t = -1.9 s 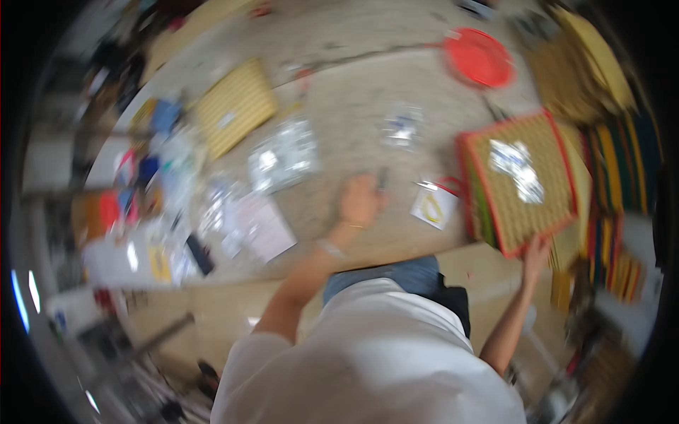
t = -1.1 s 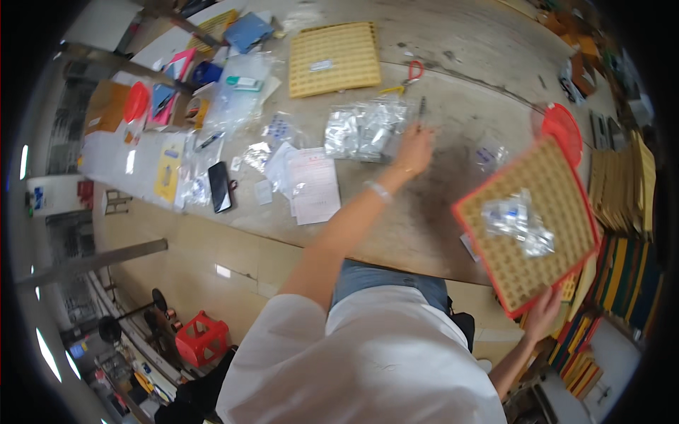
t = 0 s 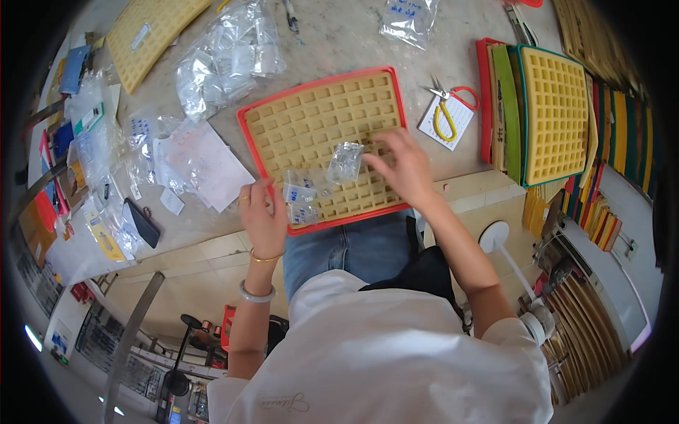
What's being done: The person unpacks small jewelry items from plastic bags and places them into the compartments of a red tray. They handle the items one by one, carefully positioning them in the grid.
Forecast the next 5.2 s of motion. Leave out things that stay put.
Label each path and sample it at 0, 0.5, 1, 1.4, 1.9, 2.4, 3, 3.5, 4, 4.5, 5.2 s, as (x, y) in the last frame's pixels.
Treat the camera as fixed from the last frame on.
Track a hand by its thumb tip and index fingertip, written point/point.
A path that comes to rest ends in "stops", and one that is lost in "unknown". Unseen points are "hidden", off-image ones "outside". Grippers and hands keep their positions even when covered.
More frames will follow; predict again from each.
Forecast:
larger clear plastic bag with blue writing: (346, 162) (349, 170) (337, 176) (328, 189) (335, 184) (339, 157) (330, 122) (335, 120) (337, 126) (343, 123) (337, 124)
left hand: (274, 193)/(267, 178) (346, 169)/(347, 162) (286, 159)/(323, 156) (240, 153)/(296, 128) (243, 145)/(309, 122) (259, 122)/(304, 104) (299, 131)/(293, 123) (318, 133)/(318, 125) (326, 133)/(325, 119) (342, 127)/(336, 115) (337, 131)/(326, 121)
right hand: (371, 156)/(382, 140) (364, 159)/(364, 157) (383, 171)/(372, 170) (411, 205)/(404, 199) (407, 212)/(403, 170) (396, 157)/(389, 149) (366, 115)/(365, 110) (361, 125)/(359, 115) (358, 127)/(361, 119) (355, 123)/(357, 114) (353, 123)/(350, 116)

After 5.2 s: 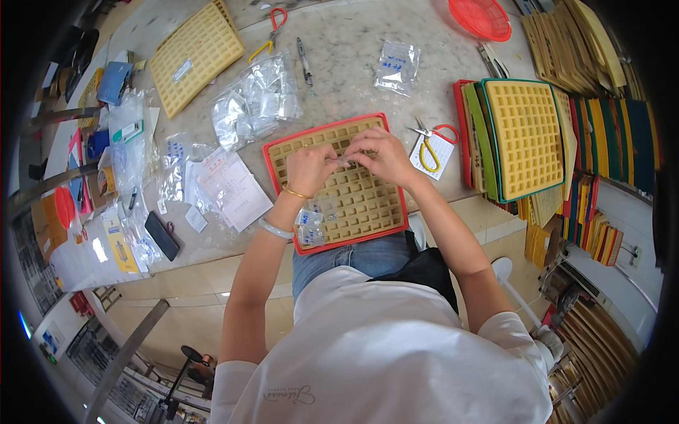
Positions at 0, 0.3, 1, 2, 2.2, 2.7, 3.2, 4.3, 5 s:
larger clear plastic bag with blue writing: (343, 160) (340, 154) (332, 206) (357, 211) (358, 211) (357, 217) (363, 227) (375, 202) (358, 190)
small clear bag with blue label: (310, 216) (310, 216) (311, 216) (297, 189) (297, 189) (297, 189) (300, 189) (308, 189) (307, 190)
left hand: (343, 165)/(334, 157) (333, 168)/(328, 148) (308, 219)/(303, 200) (325, 188)/(327, 185) (331, 186)/(335, 188) (328, 183)/(326, 201) (325, 180)/(334, 191) (310, 192)/(310, 179) (297, 178)/(300, 169)
right hand: (355, 158)/(352, 152) (356, 150)/(357, 145) (335, 208)/(335, 195) (355, 202)/(358, 203) (356, 202)/(360, 205) (354, 210)/(358, 212) (352, 215)/(356, 217) (391, 190)/(390, 187) (357, 169)/(357, 166)

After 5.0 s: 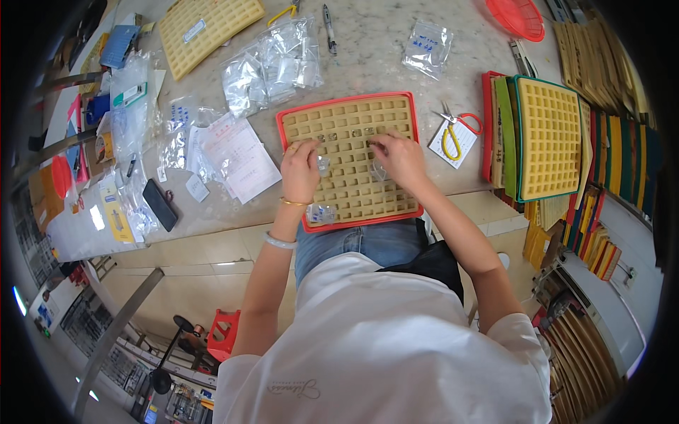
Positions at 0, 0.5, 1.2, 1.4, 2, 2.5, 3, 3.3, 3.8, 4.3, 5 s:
larger clear plastic bag with blue writing: (380, 170) (376, 170) (367, 200) (365, 204) (368, 188) (432, 88) (427, 51) stops
small zip bag with blue writing and jewelry: (320, 214) (323, 213) (330, 204) (336, 195) (332, 170) (318, 183) (345, 198) (358, 187) (362, 193) (377, 205) (381, 194)
left hand: (311, 151)/(316, 141) (318, 215)/(317, 201) (324, 202)/(322, 201) (332, 184)/(332, 189) (326, 164)/(328, 167) (301, 173)/(312, 172) (326, 171)/(338, 175) (331, 170)/(348, 172) (334, 176)/(349, 171) (337, 194)/(354, 181) (358, 205)/(356, 165)
right hand: (377, 147)/(377, 144) (373, 144)/(379, 142) (345, 176)/(346, 169) (350, 183)/(348, 180) (353, 165)/(356, 166) (442, 65)/(439, 62) (368, 192)/(354, 176) (374, 179)/(360, 176) (383, 183)/(368, 180) (394, 195)/(382, 189) (395, 193)/(396, 188)

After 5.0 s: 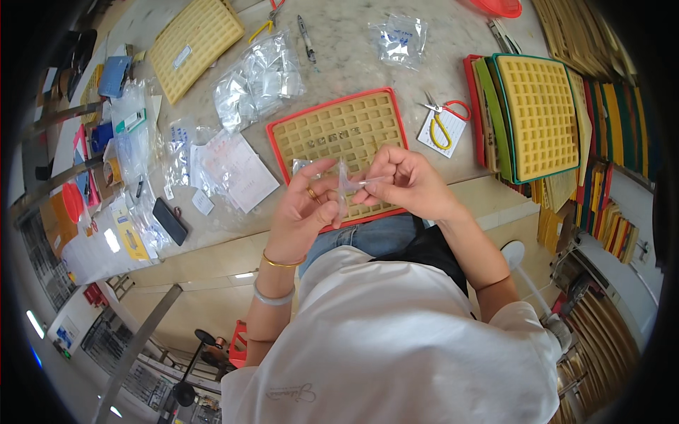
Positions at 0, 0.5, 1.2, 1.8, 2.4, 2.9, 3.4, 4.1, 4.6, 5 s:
small zip bag with blue writing and jewelry: (350, 187) (341, 176) (330, 185) (333, 195) (334, 199) (335, 201) (341, 204) (349, 197) (420, 173) (329, 185)
left hand: (336, 201)/(332, 162) (326, 195)/(310, 163) (319, 187)/(324, 156) (298, 176)/(329, 163) (305, 177)/(331, 162) (296, 178)/(327, 161) (326, 207)/(338, 189) (311, 203)/(322, 195) (183, 206)/(207, 186) (209, 217)/(250, 166)
right hand: (371, 185)/(372, 180) (378, 184)/(376, 173) (364, 209)/(349, 192) (369, 205)/(356, 192) (358, 212)/(350, 194) (359, 214)/(350, 197) (359, 209)/(350, 196) (365, 189)/(361, 194) (449, 170)/(439, 172) (381, 197)/(362, 185)

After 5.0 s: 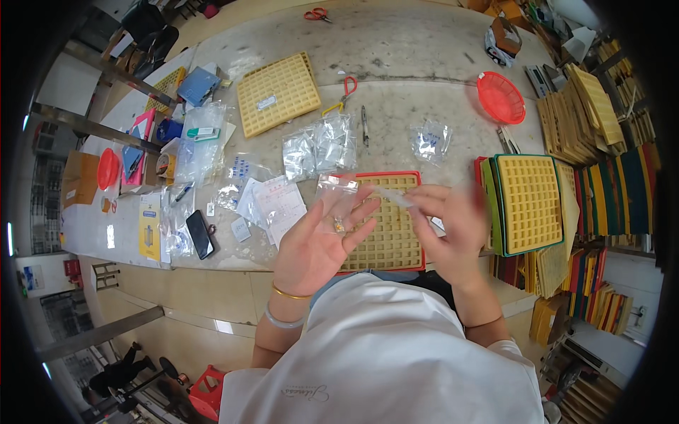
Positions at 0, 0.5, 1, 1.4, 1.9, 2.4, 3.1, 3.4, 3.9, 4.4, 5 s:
small zip bag with blue writing and jewelry: (395, 197) (359, 213) (362, 222) (369, 220) (421, 214) (411, 240) (360, 245) (327, 267) (326, 249) stops
small zip bag with red strip and gold item: (337, 204) (337, 197) (339, 207) (338, 206) (349, 214) (363, 215) (338, 226) (317, 256) (318, 244) stops
left hand: (317, 199)/(349, 181) (354, 226)/(352, 179) (361, 234)/(358, 187) (367, 234)/(355, 184) (337, 211)/(363, 181) (352, 210)/(376, 176) (351, 244)/(348, 211) (327, 260)/(329, 248) (324, 244)/(324, 237) (320, 251)/(316, 243) (323, 247)/(319, 238)
right hand: (418, 211)/(413, 196) (409, 227)/(406, 206) (397, 238)/(395, 231) (398, 234)/(394, 228) (448, 202)/(444, 197) (429, 222)/(423, 202) (370, 236)/(369, 227) (388, 270)/(388, 270) (409, 310)/(411, 303) (406, 301)/(409, 293) (408, 294)/(412, 284)

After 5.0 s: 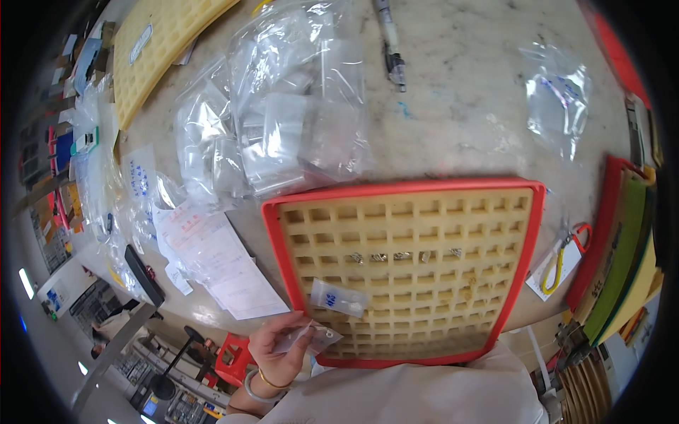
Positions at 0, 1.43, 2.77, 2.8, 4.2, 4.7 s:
small zip bag with blue writing and jewelry: (315, 338) (379, 324) (411, 319) (412, 320) (400, 334) (405, 331)
small zip bag with red strip and gold item: (295, 338) (359, 306) (337, 314) (338, 314) (353, 310) (354, 316)
left hand: (307, 329)/(296, 315) (377, 319)/(376, 286) (356, 322)/(367, 292) (357, 322)/(368, 293) (379, 320)/(378, 295) (380, 320)/(384, 302)
right hand: (444, 288)/(449, 273) (412, 330)/(414, 310) (434, 305)/(437, 292) (432, 309)/(435, 295) (407, 332)/(403, 322) (407, 329)/(407, 321)

